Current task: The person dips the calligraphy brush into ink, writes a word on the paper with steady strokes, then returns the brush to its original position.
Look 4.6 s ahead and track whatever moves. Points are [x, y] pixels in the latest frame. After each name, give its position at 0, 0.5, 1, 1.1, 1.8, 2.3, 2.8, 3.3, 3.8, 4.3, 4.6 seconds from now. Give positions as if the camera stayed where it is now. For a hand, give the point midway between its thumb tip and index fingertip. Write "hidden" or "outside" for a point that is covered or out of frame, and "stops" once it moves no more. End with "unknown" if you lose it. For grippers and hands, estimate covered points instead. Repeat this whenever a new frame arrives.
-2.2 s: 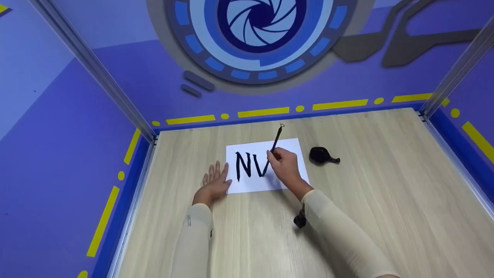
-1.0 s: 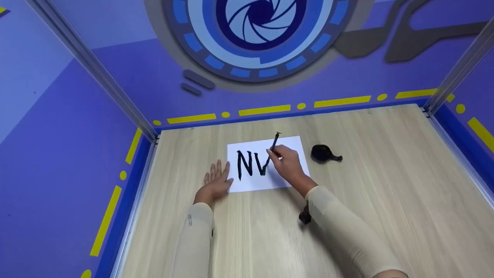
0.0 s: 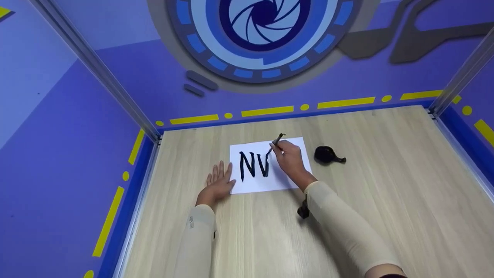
black calligraphy brush: [274, 145] [275, 144] [274, 147] [274, 147] [279, 141] [301, 146] [304, 145] [296, 145] [289, 147] stops
right hand: [274, 149] [275, 149] [273, 152] [273, 152] [277, 149] [296, 152] [299, 149] [291, 149] [287, 150] stops

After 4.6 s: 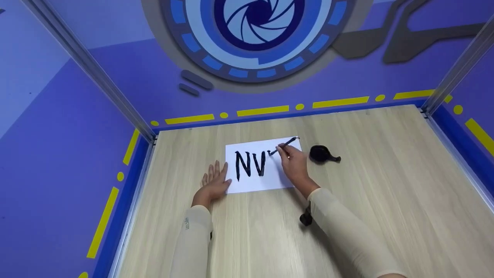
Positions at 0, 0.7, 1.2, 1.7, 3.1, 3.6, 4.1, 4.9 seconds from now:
black calligraphy brush: [283, 146] [283, 143] [281, 146] [293, 134] [293, 143] [290, 143] stops
right hand: [280, 150] [280, 153] [279, 155] [289, 143] [289, 147] [287, 147] [286, 147] [285, 150]

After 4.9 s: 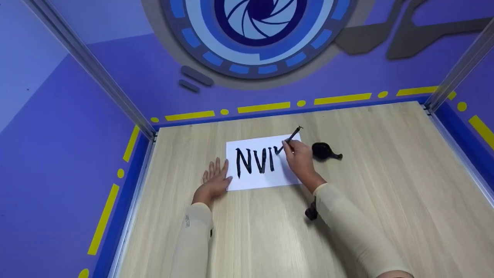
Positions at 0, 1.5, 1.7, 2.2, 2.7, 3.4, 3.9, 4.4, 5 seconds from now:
black calligraphy brush: [289, 140] [301, 139] [300, 139] [298, 137] [295, 138] [292, 141] [294, 142] [287, 147] [309, 135]
right hand: [286, 147] [298, 144] [297, 144] [295, 142] [292, 142] [291, 145] [293, 149] [287, 156] [302, 143]

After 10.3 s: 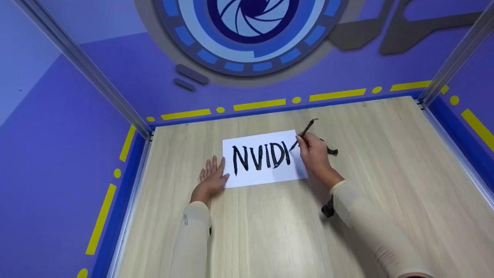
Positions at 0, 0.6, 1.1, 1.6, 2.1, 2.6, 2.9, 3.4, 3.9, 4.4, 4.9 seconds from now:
black calligraphy brush: [302, 135] [311, 132] [305, 133] [306, 134] [308, 133] [307, 134] [306, 134] [303, 135] [301, 134] [299, 135] [311, 127]

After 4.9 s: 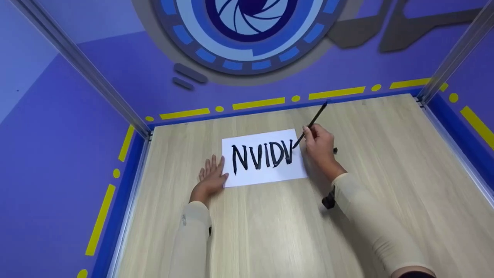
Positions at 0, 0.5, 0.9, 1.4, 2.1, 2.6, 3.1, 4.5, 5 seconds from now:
black calligraphy brush: [310, 125] [310, 128] [308, 129] [304, 130] [303, 132] [305, 126] [311, 128] [307, 138] [307, 136]
right hand: [306, 133] [306, 133] [305, 135] [303, 138] [302, 139] [303, 134] [308, 133] [304, 145] [302, 143]

